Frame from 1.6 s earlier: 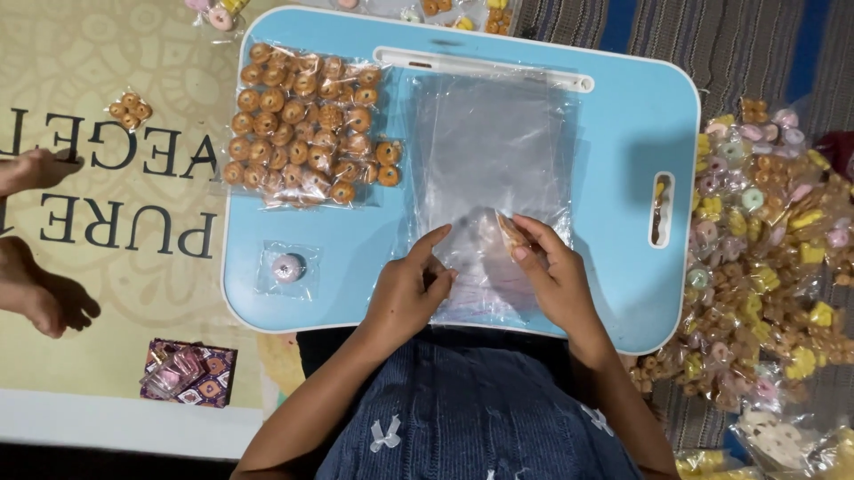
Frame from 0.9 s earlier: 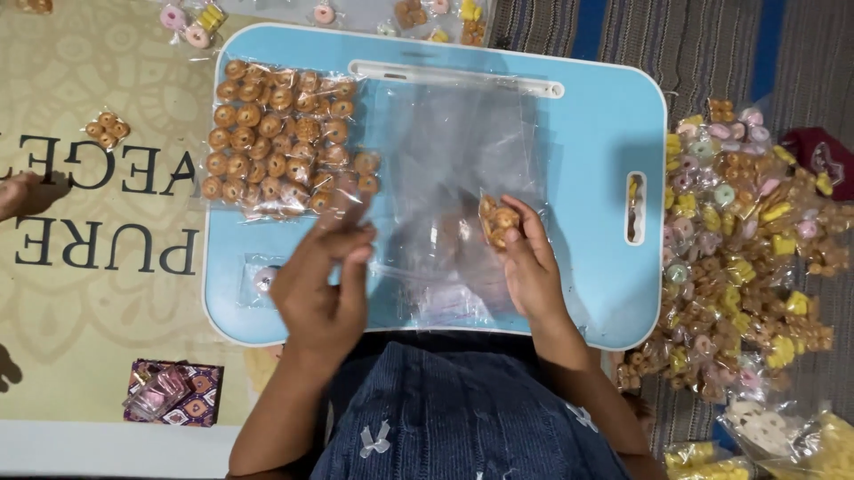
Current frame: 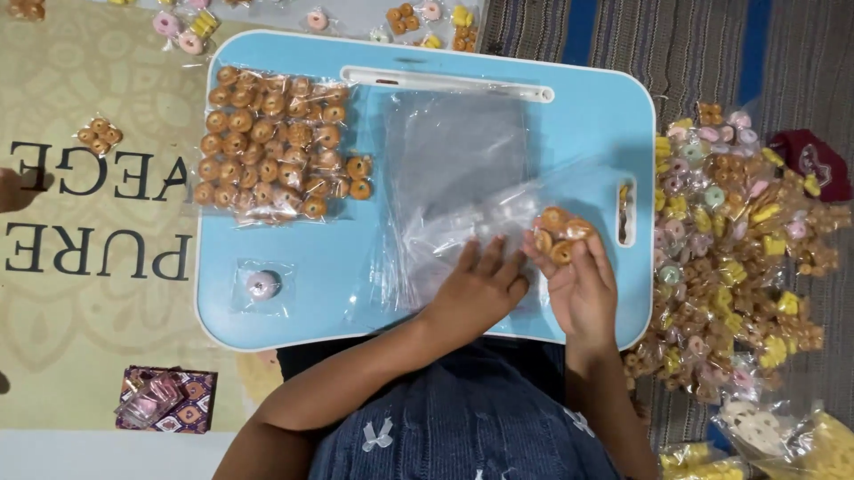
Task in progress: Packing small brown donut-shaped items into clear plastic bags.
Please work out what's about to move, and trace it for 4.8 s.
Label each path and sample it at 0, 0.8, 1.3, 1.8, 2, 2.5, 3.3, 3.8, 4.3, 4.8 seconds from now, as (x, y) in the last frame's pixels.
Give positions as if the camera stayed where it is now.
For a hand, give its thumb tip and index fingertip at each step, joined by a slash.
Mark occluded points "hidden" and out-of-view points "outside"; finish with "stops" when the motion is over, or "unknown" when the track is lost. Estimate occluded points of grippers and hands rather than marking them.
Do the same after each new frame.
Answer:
small packet of brown donuts: (560, 233) (505, 229) (492, 238) (454, 309) (460, 299) (459, 289) (466, 247) (472, 241) (484, 237) (502, 260)
clear plastic bag: (534, 213) (470, 211) (469, 211) (476, 214) (475, 213) (479, 209) (467, 201) (477, 208) stops
left hand: (510, 279)/(520, 275) (425, 245)/(414, 195) (422, 290)/(404, 224) (437, 266)/(433, 218) (440, 267)/(440, 223) (438, 271)/(443, 227) (433, 251)/(440, 240) (453, 252)/(453, 243) (455, 245)/(458, 248) (488, 318)/(483, 314)
right hand: (585, 240)/(570, 219) (509, 239)/(506, 212) (494, 255)/(492, 229) (472, 318)/(457, 297) (473, 310)/(459, 292) (475, 301)/(461, 282) (463, 286)/(464, 260) (440, 315)/(468, 256) (449, 301)/(476, 245) (490, 300)/(490, 253)

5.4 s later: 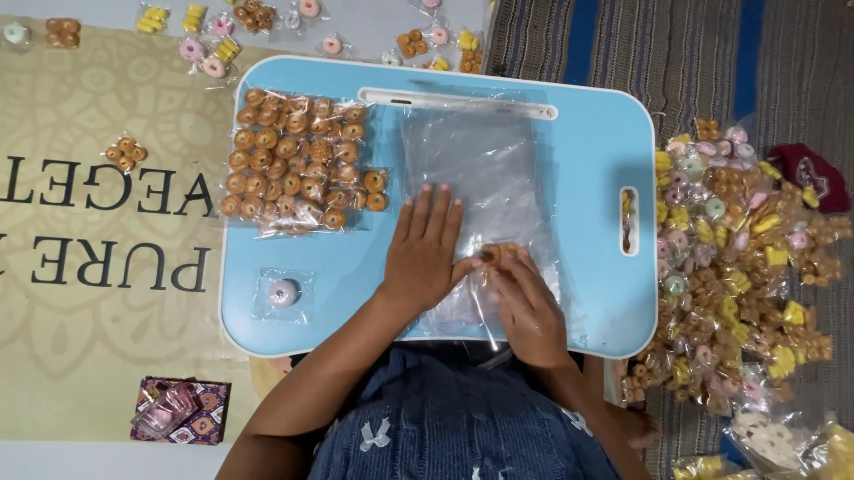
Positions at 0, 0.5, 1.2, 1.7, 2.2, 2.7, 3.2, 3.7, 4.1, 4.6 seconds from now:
small packet of brown donuts: (500, 260) (505, 193) (509, 183) stops
left hand: (483, 262)/(457, 203) (485, 271)/(457, 207) (509, 237)/(483, 171) (511, 237)/(484, 174) (508, 229)/(482, 169) (509, 233)/(481, 175) (508, 232)/(481, 173) (510, 233)/(482, 173) (508, 226)/(481, 168) (509, 227)/(492, 175)
right hand: (493, 292)/(492, 267) (490, 264)/(494, 222) (485, 248)/(499, 223) (480, 269)/(492, 227) (594, 323)/(569, 305) (602, 236)/(588, 232) (584, 239)/(595, 232) (577, 251)/(596, 228) (530, 312)/(530, 300) (528, 344)/(537, 294)

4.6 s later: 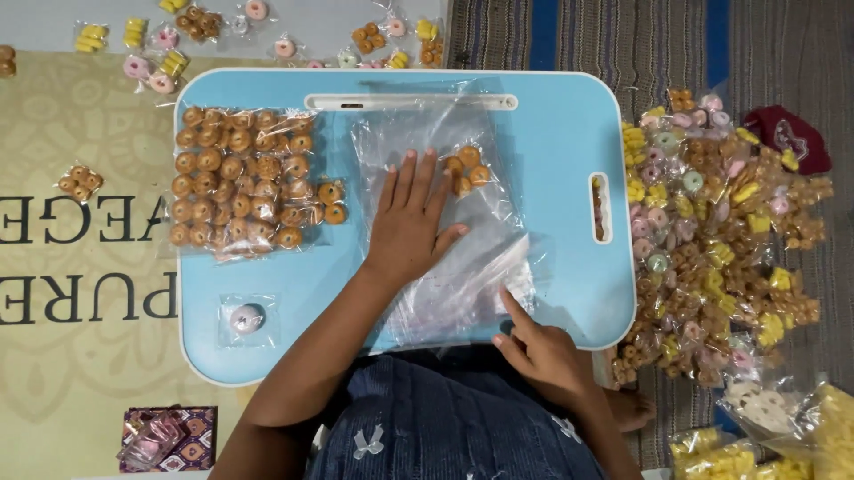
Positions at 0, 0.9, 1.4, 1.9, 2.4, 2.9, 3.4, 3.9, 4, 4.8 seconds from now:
left hand: (468, 224)/(446, 171) (491, 307)/(493, 295) (483, 300)/(480, 294) (493, 317)/(494, 311) (497, 296)/(493, 293) (476, 272)/(482, 272) (481, 263)/(475, 265) (534, 332)/(530, 297) (508, 289)/(503, 243) (461, 241)/(437, 184)
right hand: (502, 341)/(508, 288) (499, 328)/(500, 319) (489, 324)/(488, 308) (495, 334)/(493, 319) (488, 329)/(491, 317) (475, 300)/(466, 295) (486, 317)/(475, 311) (498, 306)/(504, 304) (475, 311)/(491, 301) (463, 306)/(465, 263)

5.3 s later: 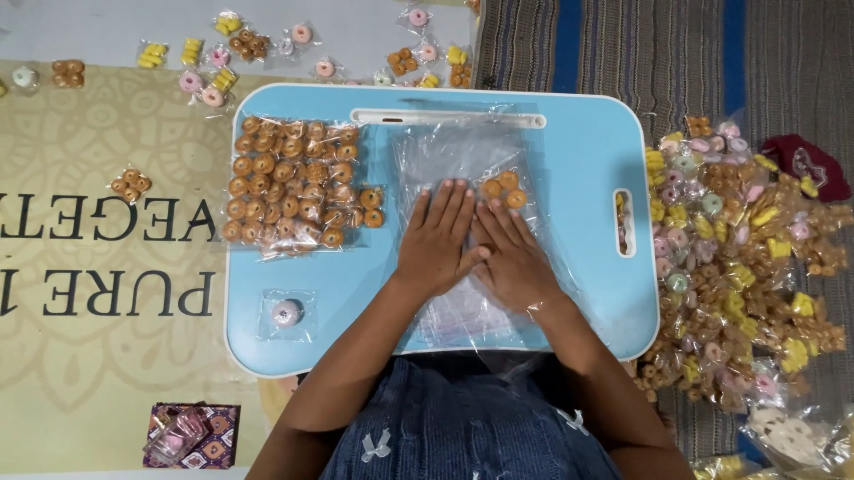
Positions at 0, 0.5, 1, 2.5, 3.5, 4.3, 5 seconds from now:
small packet of brown donuts: hidden hidden hidden hidden (645, 248) (558, 373) (527, 308)
left hand: (492, 254)/(470, 195) (489, 254)/(475, 196) (485, 251)/(469, 199) (500, 250)/(480, 195) (486, 354)/(494, 298) (489, 342)/(483, 314) (511, 321)/(512, 317)
right hand: (475, 264)/(476, 219) (484, 254)/(482, 208) (488, 278)/(494, 231) (676, 309)/(685, 319) (652, 260)/(665, 240) (582, 377)/(576, 384) (542, 356)/(533, 310)

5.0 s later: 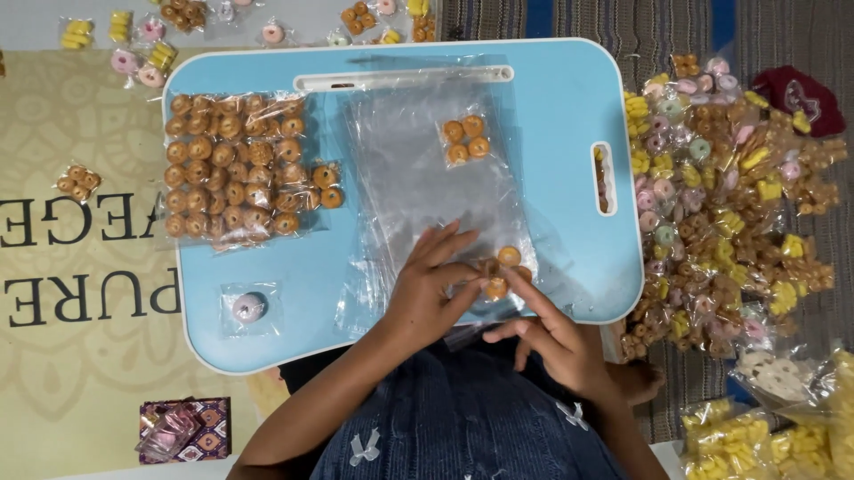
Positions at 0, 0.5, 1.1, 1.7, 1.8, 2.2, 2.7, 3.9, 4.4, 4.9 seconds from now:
small packet of brown donuts: (503, 273) (487, 255) (457, 198) (455, 174) (451, 180) (454, 175) stops
clear plastic bag: (446, 195) (447, 216) (450, 211) stops
left hand: (484, 289)/(486, 284) (488, 247)/(466, 199) (455, 228)/(433, 162) (460, 233)/(434, 166) stops
right hand: (520, 321)/(511, 275) (501, 271)/(492, 252) (481, 218)/(469, 198) (469, 218)/(469, 182) (469, 229)/(463, 197) (456, 240)/(452, 195) stops

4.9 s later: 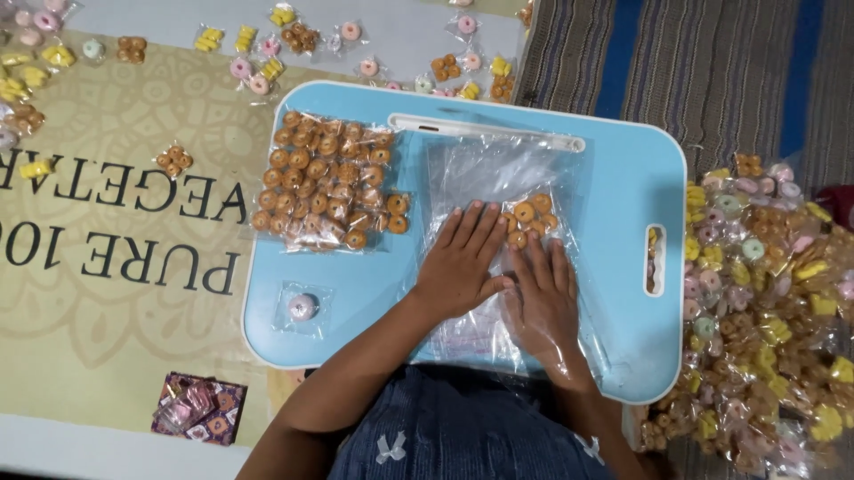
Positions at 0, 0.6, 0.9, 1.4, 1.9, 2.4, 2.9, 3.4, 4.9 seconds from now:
left hand: (515, 289)/(502, 221) (517, 290)/(499, 225) (520, 288)/(502, 224) (520, 288)/(502, 222) (522, 290)/(504, 222) (520, 289)/(504, 220) (513, 282)/(498, 218) (513, 275)/(498, 212) (519, 314)/(533, 246)
right hand: (506, 291)/(510, 247) (508, 296)/(511, 250) (511, 293)/(513, 253) (514, 285)/(514, 245) (516, 288)/(525, 247) (510, 286)/(518, 244) (521, 332)/(530, 288) (615, 395)/(606, 383) (739, 385)/(762, 397)

